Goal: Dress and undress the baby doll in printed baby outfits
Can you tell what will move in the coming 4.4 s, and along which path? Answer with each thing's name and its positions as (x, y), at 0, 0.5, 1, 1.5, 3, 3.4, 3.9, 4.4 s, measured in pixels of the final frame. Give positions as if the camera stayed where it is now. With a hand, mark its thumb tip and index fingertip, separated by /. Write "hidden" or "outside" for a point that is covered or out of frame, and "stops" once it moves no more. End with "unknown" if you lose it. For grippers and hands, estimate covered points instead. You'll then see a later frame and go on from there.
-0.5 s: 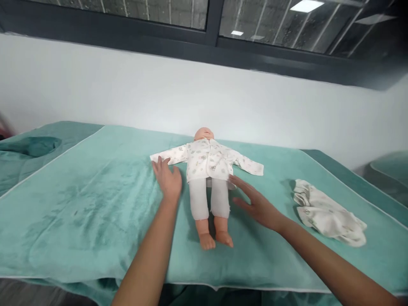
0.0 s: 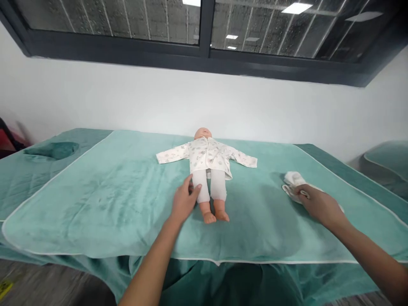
white printed baby pants: (307, 192) (246, 202) (246, 208) (277, 274) (233, 295) (226, 240) (228, 234) (228, 208)
left hand: (200, 186)/(194, 176) (217, 189)/(196, 172) (208, 198)/(202, 186) (257, 251)/(252, 234) (222, 248)/(222, 236) (220, 203)/(220, 204) (235, 199)/(234, 200) (234, 173)/(230, 171)
right hand: (297, 195)/(294, 196) (258, 178)/(255, 176) (256, 227)/(251, 217) (257, 244)/(257, 249) (231, 290)/(225, 292) (231, 207)/(226, 208) (235, 200)/(232, 203) (234, 177)/(231, 181)

